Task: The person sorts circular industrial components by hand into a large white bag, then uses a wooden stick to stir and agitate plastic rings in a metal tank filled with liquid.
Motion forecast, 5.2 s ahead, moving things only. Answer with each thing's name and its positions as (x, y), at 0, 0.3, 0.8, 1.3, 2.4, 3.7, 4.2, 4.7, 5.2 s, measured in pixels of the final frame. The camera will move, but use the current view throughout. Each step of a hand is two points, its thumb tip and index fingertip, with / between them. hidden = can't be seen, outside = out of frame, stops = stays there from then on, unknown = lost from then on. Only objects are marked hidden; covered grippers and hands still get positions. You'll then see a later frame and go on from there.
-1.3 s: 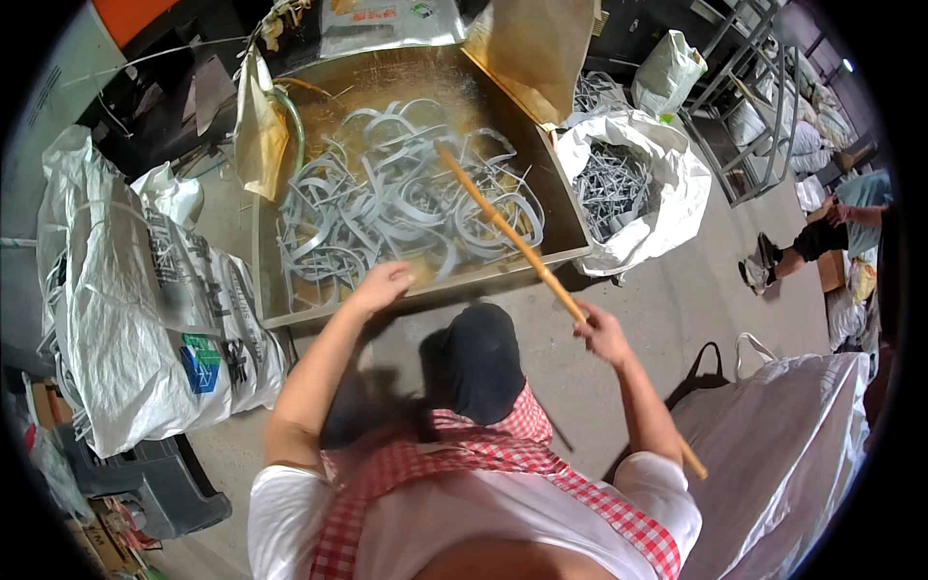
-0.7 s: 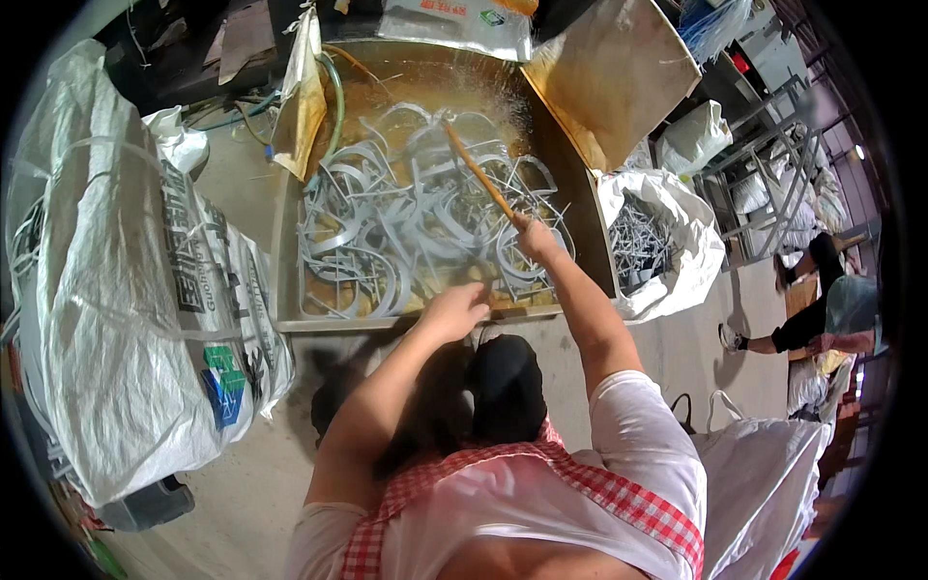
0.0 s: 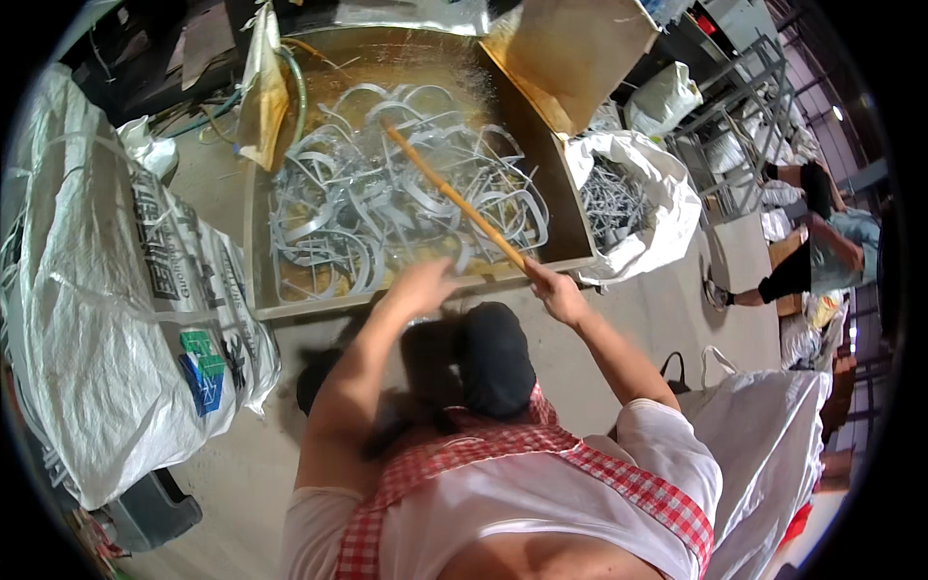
long wooden stick: (505, 246) (587, 290) (643, 286) (601, 233) stops
bunch of curved gray plastic bands: hidden hidden hidden (463, 245) (435, 172) (339, 180) (371, 195) (363, 214) (356, 229)
left hand: (454, 286)/(449, 263) (447, 288)/(440, 267) (447, 301)/(444, 279) (448, 291)/(445, 266) (428, 190)/(425, 190) (360, 206)/(359, 207) (389, 196)/(390, 189) (395, 266)/(394, 241) (352, 301)/(360, 264)
right hand: (535, 288)/(528, 263) (596, 341)/(599, 315) (636, 296)/(639, 280) (533, 235)/(553, 230) (435, 221)/(440, 195) (514, 191)/(516, 193) (416, 236)/(411, 216) (357, 159)/(355, 170) (428, 92)/(409, 93)

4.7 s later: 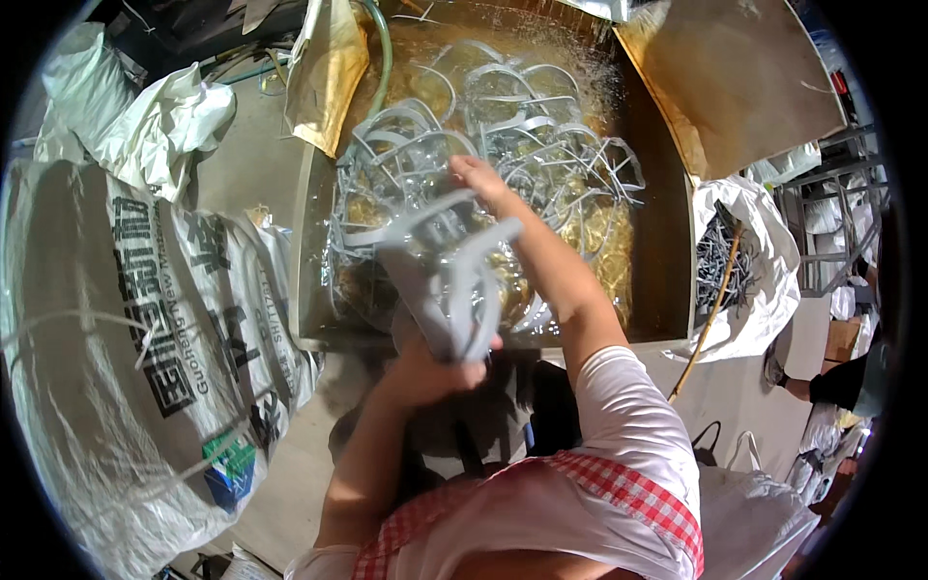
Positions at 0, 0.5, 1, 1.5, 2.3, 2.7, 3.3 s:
bunch of curved gray plastic bands: (447, 283) (434, 303) (485, 261) (545, 311) (541, 179) (518, 189) (502, 205)
thin gray plastic sprue: hidden hidden hidden hidden hidden (585, 339) (749, 275)
left hand: (477, 372)/(482, 328) (414, 409)/(432, 353) (478, 257)/(497, 230) (568, 377)/(594, 346) (523, 254)/(491, 211) (487, 241)/(489, 225) (480, 246)/(475, 250)
right hand: (448, 157)/(444, 167) (556, 91)/(531, 87) (543, 315)/(525, 307) (546, 245)/(515, 204) (596, 209)/(586, 194) (673, 263)/(569, 244) (736, 292)/(753, 268)

